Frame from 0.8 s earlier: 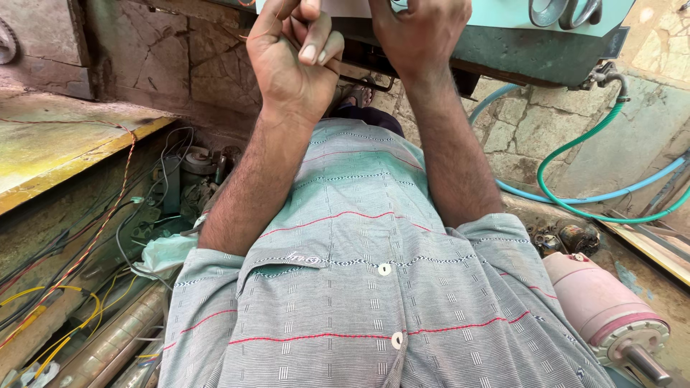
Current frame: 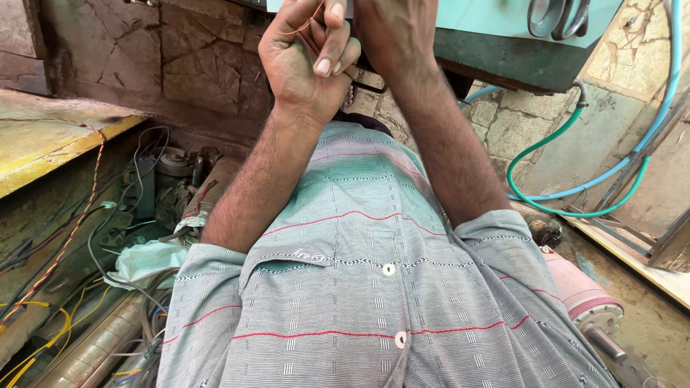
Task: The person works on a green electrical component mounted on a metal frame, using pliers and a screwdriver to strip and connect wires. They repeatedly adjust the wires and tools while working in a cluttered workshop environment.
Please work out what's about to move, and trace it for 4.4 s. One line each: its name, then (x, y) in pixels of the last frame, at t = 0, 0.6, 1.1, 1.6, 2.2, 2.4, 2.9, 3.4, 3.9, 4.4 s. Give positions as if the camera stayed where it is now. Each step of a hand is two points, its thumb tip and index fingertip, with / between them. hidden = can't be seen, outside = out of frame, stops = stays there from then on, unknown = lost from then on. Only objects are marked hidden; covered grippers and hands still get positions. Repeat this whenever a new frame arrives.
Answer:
thin copper wire: (303, 25) (297, 35) (318, 43) (337, 50) (324, 35) (324, 35) (324, 35) (324, 35) (364, 30) (380, 22)
short white wire sleeve: hidden hidden hidden hidden (422, 117) (410, 106) (355, 97) (371, 47) (355, 51) hidden
left hand: outside/(317, 8) outside/(308, 23) (343, 9)/(359, 56) (334, 7)/(347, 6) (380, 90)/(388, 61) (395, 114)/(396, 102) (337, 98)/(329, 96) (340, 69)/(346, 63) (351, 46)/(356, 45) (383, 43)/outside

